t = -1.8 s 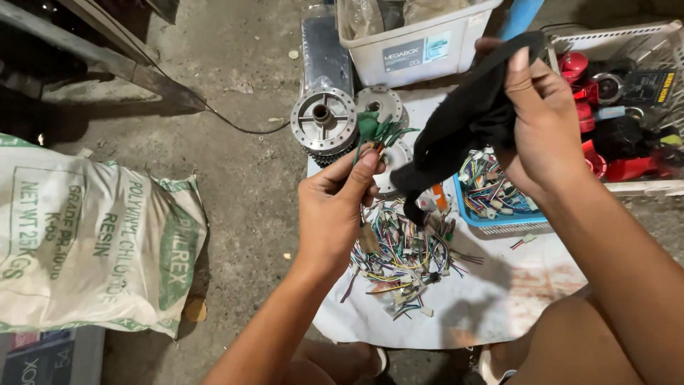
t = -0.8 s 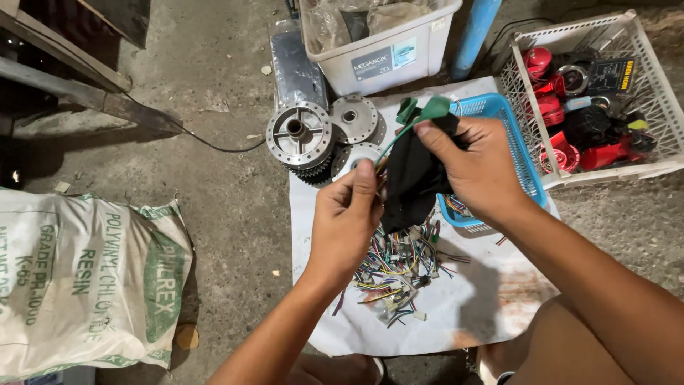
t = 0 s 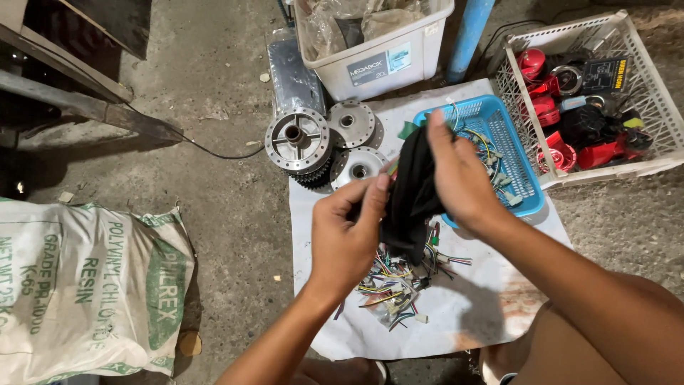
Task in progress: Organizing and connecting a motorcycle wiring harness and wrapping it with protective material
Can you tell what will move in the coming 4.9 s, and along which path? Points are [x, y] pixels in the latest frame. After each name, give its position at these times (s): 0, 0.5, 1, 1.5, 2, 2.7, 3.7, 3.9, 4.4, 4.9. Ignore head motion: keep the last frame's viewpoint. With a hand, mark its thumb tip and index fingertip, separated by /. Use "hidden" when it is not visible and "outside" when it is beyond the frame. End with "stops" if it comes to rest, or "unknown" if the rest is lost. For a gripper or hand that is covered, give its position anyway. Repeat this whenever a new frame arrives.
multicolored wiring harness with green terminal covers and white connector: [393, 168] [386, 157] [381, 157] [367, 147] [358, 138] [391, 161] [405, 174] [408, 176] [418, 150] [418, 111]
black cloth: [411, 190] [461, 118] [444, 161] [402, 172] [379, 165] [385, 170] [426, 170] [410, 161] [410, 134] [391, 158]
left hand: [385, 182]/[399, 187] [375, 184]/[378, 170] [370, 183]/[373, 171] [360, 172]/[363, 160] [347, 165]/[357, 157] [388, 183]/[396, 175] [412, 210]/[421, 198] [403, 193]/[411, 181] [394, 190]/[394, 174] [390, 181]/[394, 172]
right hand: [440, 118]/[419, 169] [563, 61]/[463, 50] [474, 86]/[499, 149] [473, 102]/[421, 148] [447, 174]/[373, 156] [417, 147]/[416, 148] [476, 91]/[451, 140] [425, 114]/[416, 125] [460, 95]/[439, 121] [397, 140]/[395, 146]

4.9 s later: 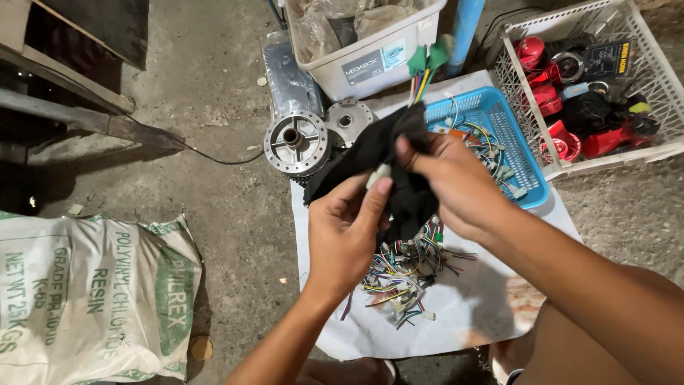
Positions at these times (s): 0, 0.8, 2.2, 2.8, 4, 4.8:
black cloth: [387, 160] [399, 159] [394, 163] [394, 164] [409, 164] [404, 163]
right hand: [392, 143]/[391, 148] [402, 144]/[401, 151] [395, 177]/[389, 160] [395, 177]/[392, 162] [411, 163]/[416, 136] [401, 170]/[406, 156]

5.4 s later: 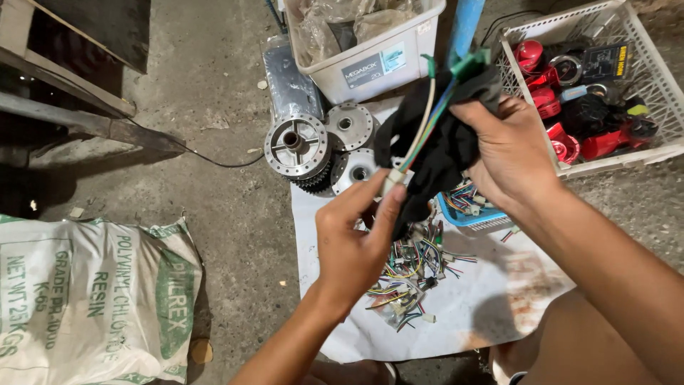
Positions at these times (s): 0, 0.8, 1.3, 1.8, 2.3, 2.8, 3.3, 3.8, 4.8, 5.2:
multicolored wiring harness with green terminal covers and white connector: [427, 123] [390, 112] [423, 120] [417, 117] [421, 139] [434, 126] [379, 105] [429, 104] [343, 162] [313, 164]
black cloth: [438, 139] [392, 171] [412, 169] [408, 171] [419, 158] [445, 142] [389, 175] [404, 194] [398, 243] [389, 237]
left hand: [402, 187]/[398, 167] [374, 177]/[368, 155] [394, 181]/[389, 165] [391, 184]/[383, 166] [398, 195]/[393, 175] [411, 191]/[408, 171] [386, 179]/[362, 167] [370, 176]/[370, 166] [366, 176]/[364, 170] [328, 162]/[329, 178]
right hand: [447, 100]/[452, 94] [394, 166]/[390, 159] [416, 154]/[418, 149] [410, 140]/[415, 146] [437, 118]/[430, 115] [468, 87]/[454, 87] [392, 169]/[387, 166] [408, 140]/[402, 147] [371, 198]/[376, 221] [371, 192]/[383, 229]

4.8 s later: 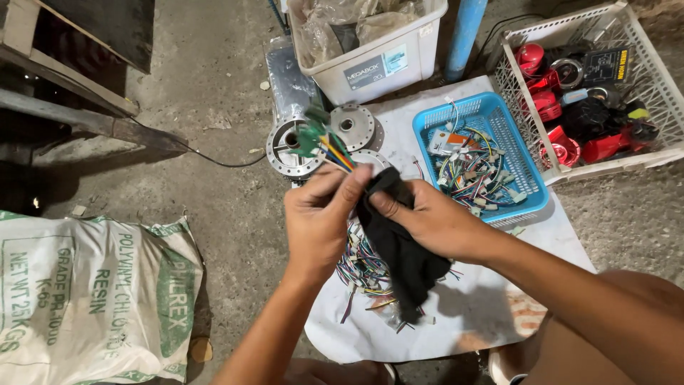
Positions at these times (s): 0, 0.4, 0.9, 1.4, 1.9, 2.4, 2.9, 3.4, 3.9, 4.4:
multicolored wiring harness with green terminal covers and white connector: [344, 163] [314, 164] [321, 165] [318, 152] [323, 152] [320, 151] [331, 153] [347, 156] stops
black cloth: [400, 244] [390, 238] [386, 237] [392, 227] [392, 244] [394, 236] [396, 245] stops
left hand: [368, 176]/[366, 170] [330, 162]/[331, 178] [345, 168]/[345, 173] [342, 163]/[342, 165] [345, 167]/[343, 165] [341, 164]/[342, 164] [348, 168]/[345, 154] [358, 173]/[359, 154] stops
right hand: [372, 198]/[378, 222] [373, 192]/[384, 230] [369, 212]/[374, 226] [415, 132]/[369, 191] [371, 208]/[353, 196] [384, 194]/[361, 190] [381, 215]/[362, 205] [380, 219]/[373, 226] [378, 222]/[369, 225] [376, 221]/[368, 215]

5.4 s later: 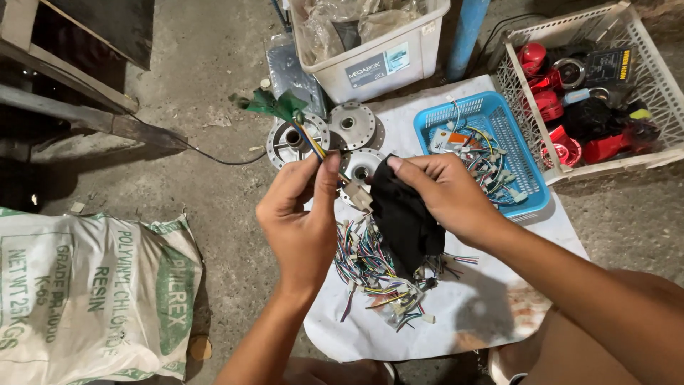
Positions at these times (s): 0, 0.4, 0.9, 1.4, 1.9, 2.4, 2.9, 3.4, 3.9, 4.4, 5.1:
multicolored wiring harness with green terminal covers and white connector: [315, 148] [321, 147] [324, 149] [314, 147] [316, 145] [314, 145] [328, 142] [318, 139] [341, 147] [334, 156] [361, 160]
black cloth: [405, 216] [400, 229] [403, 203] [412, 213] [411, 215] [407, 210] [404, 217] [404, 221] [396, 221] [394, 225] [395, 229]
left hand: [334, 162]/[328, 145] [336, 162]/[329, 152] [348, 164]/[339, 161] [341, 162]/[335, 158] [344, 162]/[337, 161] [339, 163]/[332, 160] [346, 168]/[342, 162] [336, 160]/[331, 162] [359, 167]/[346, 175] [357, 169]/[344, 187] [367, 181]/[351, 189]
right hand: [397, 165]/[383, 179] [383, 186]/[372, 199] [402, 151]/[379, 157] [388, 167]/[376, 159] [387, 172]/[373, 169] [390, 152]/[377, 186] [386, 171]/[376, 177] [376, 199]/[374, 182] [373, 205]/[369, 193] [368, 221]/[365, 213] [369, 234]/[366, 225]

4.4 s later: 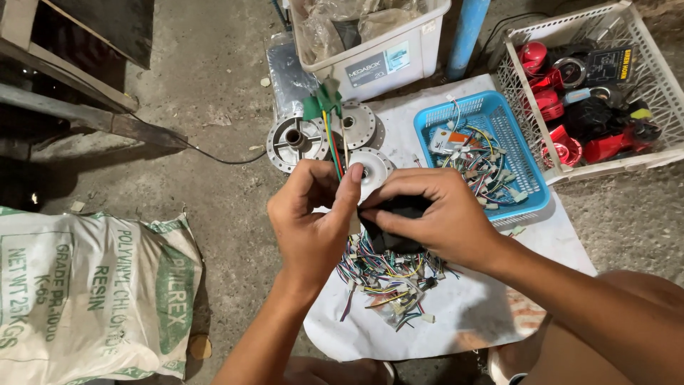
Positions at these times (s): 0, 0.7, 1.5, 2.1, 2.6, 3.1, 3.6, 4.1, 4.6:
multicolored wiring harness with green terminal covers and white connector: [335, 155] [362, 159] [375, 169] [371, 167] [316, 161] [293, 174] [305, 170] [304, 184] [347, 128]
black cloth: [395, 225] [397, 229] [402, 243] [404, 234] [395, 238] [394, 228] [414, 233] [408, 206] [411, 207]
left hand: [358, 168]/[345, 186] [369, 181]/[352, 189] [370, 185]/[358, 193] [370, 188]/[356, 194] [337, 169]/[332, 185] [311, 165]/[315, 172] [366, 183]/[379, 168] [359, 172]/[372, 160] [364, 179]/[371, 161]
right hand: [370, 220]/[367, 213] [370, 233]/[367, 224] [372, 231]/[373, 224] [371, 227]/[371, 217] [367, 225]/[364, 216] [364, 212]/[360, 185] [382, 194]/[369, 181] [385, 181]/[382, 172] [393, 180]/[388, 176]

